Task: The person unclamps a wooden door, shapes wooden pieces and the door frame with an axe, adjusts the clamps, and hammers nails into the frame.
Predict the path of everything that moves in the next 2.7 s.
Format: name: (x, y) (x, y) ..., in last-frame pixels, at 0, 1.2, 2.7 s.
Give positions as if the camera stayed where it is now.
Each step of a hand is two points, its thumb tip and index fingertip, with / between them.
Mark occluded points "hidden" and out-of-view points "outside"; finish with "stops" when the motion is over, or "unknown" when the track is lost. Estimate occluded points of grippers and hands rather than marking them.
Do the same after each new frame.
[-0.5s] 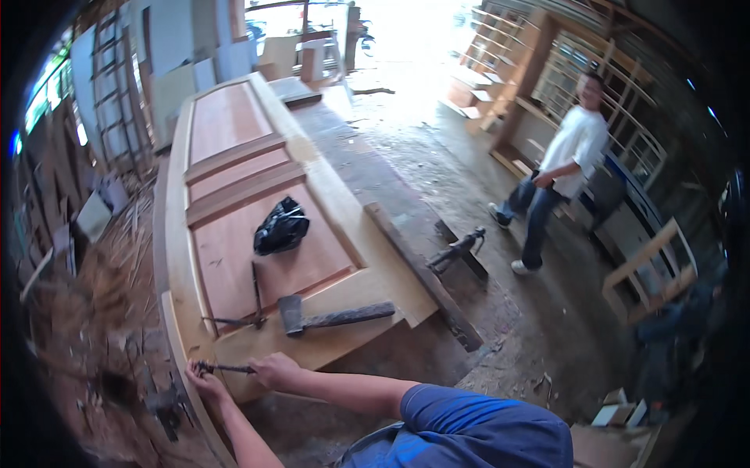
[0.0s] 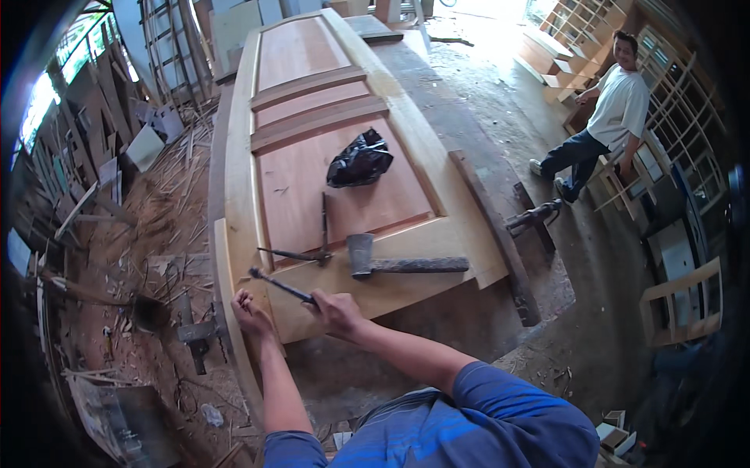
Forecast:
claw hammer with dark handle: (285, 289) (293, 280) (313, 262)
left hand: (244, 300)/(242, 291) (259, 242)/(257, 239) (262, 186)/(260, 184)
right hand: (308, 304)/(317, 302) (310, 301)/(316, 296) (316, 291)/(321, 290)

